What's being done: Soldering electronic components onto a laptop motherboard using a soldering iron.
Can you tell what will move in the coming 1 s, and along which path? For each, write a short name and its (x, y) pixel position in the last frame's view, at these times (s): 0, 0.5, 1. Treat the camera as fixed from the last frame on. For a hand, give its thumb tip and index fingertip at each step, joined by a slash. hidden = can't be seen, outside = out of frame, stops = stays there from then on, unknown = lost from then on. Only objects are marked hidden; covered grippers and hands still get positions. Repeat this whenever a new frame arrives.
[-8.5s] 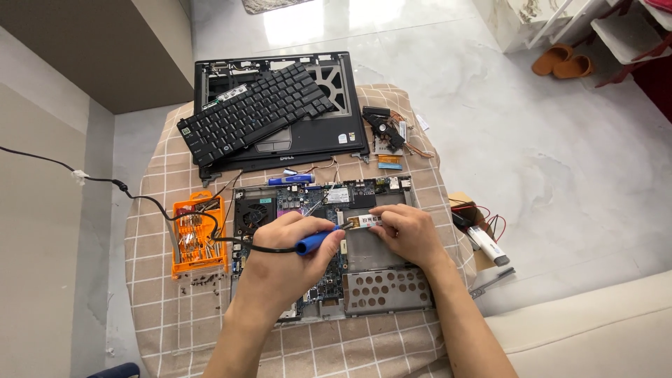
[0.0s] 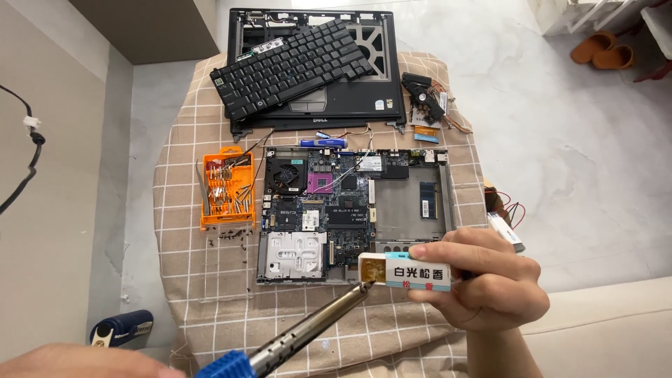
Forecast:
small white box of rosin flux: (405, 272) (408, 274) (392, 263)
right hand: (412, 293)/(464, 297) (418, 298)/(466, 299) (401, 285)/(448, 287)

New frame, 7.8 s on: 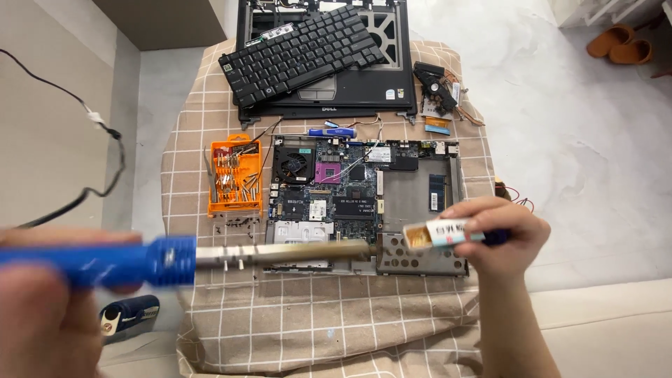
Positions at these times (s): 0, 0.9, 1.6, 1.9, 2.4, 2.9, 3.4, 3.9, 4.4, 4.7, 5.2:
blue-handled soldering iron: (178, 261) (364, 210) (376, 205) (390, 203) (399, 184) (433, 167) (443, 166) (433, 165) (414, 168) (410, 169) (430, 171)
small white box of rosin flux: (439, 233) (421, 201) (426, 202) (431, 203) (432, 204) (433, 204) (433, 204) (433, 205) (427, 190) (426, 190) (433, 189)
left hand: (52, 265)/(81, 256) (369, 218)/(350, 209) (387, 207)/(366, 203) (405, 201)/(383, 197) (409, 193)/(397, 172) (433, 187)/(435, 160) (453, 186)/(440, 163) (439, 180)/(436, 163) (420, 181)/(420, 166) (414, 181)/(417, 166) (446, 175)/(432, 173)
right hand: (459, 252)/(469, 226) (418, 218)/(432, 205) (427, 213)/(433, 199) (427, 213)/(427, 198) (427, 212)/(426, 196) (428, 212)/(434, 197) (429, 210)/(436, 198) (426, 214)/(426, 195) (423, 200)/(422, 178) stops

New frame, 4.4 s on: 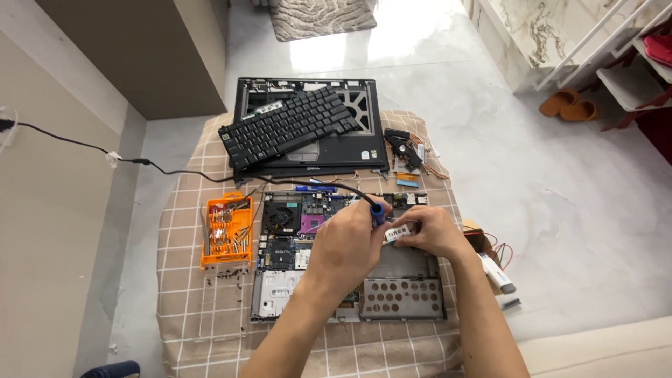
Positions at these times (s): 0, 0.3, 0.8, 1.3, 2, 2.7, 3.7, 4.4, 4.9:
blue-handled soldering iron: (378, 214) (375, 215) (389, 216) (391, 224) (358, 237) (355, 239) (371, 230) stops
small white box of rosin flux: (396, 233) (395, 234) (401, 233) (410, 229) (392, 235) stops
left hand: (384, 224)/(383, 212) (379, 225)/(380, 212) (401, 218)/(391, 218) (404, 230)/(395, 221) (362, 243)/(365, 230) (363, 245)/(361, 229) (375, 236)/(373, 226) (381, 239)/(377, 230) (381, 239)/(376, 228)
right hand: (397, 244)/(394, 224) (397, 244)/(394, 225) (397, 243)/(395, 227) (394, 242)/(395, 228) (391, 240)/(395, 222) (418, 180)/(413, 203) (393, 212)/(398, 218) stops

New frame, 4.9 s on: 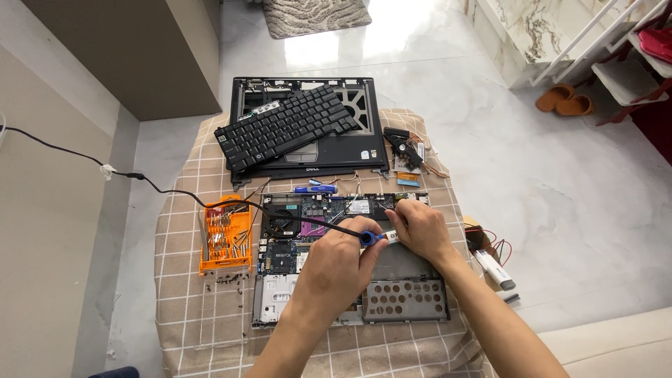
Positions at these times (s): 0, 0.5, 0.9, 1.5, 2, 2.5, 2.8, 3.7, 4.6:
left hand: (384, 244)/(378, 232) (383, 243)/(376, 233) (381, 249)/(381, 237) (382, 250)/(381, 241) (379, 244)/(374, 235) (378, 247)/(374, 237) (378, 246)/(374, 239) (382, 249)/(376, 241) (386, 253)/(367, 246)
right hand: (390, 212)/(403, 219) (394, 206)/(407, 215) (393, 206)/(407, 216) (402, 209)/(400, 207) (396, 209)/(397, 206) (398, 207)/(396, 199) (402, 207)/(394, 196) (402, 210)/(394, 198) (401, 212)/(392, 203)

